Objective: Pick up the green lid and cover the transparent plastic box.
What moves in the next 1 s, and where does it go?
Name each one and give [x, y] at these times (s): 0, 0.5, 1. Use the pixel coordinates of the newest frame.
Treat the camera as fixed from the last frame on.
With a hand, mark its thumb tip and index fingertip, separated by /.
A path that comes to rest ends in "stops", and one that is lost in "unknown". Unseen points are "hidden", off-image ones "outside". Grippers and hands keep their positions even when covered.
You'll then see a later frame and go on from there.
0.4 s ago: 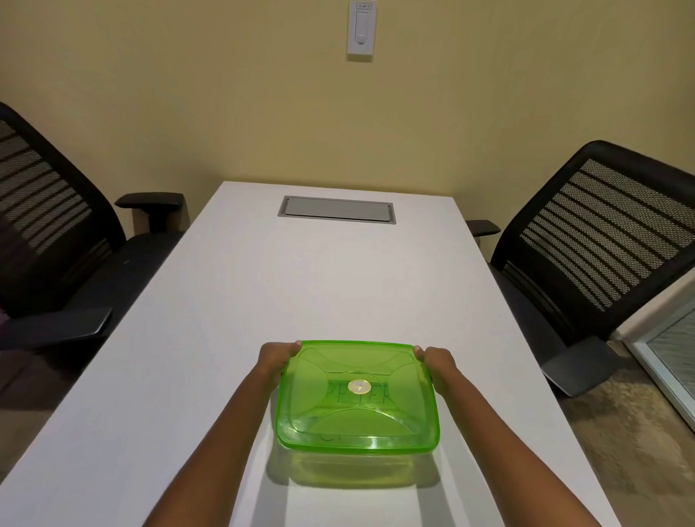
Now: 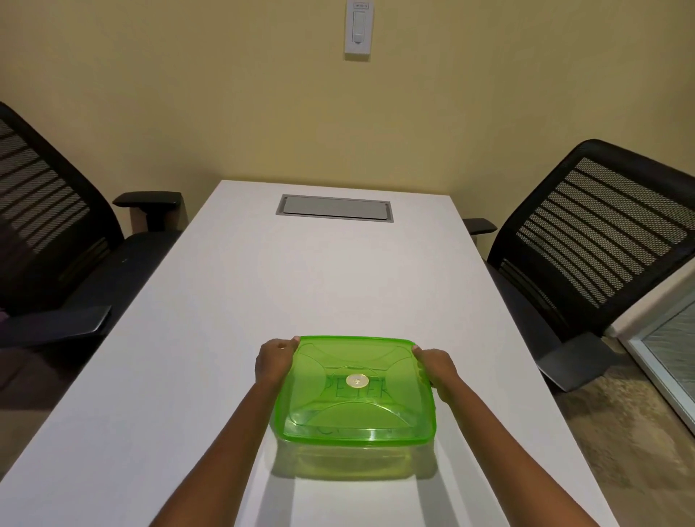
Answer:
left hand: [296, 337]/[295, 351] [272, 381]/[272, 406] [275, 380]/[270, 406]
right hand: [413, 346]/[419, 363] [430, 380]/[431, 408] [430, 380]/[433, 406]

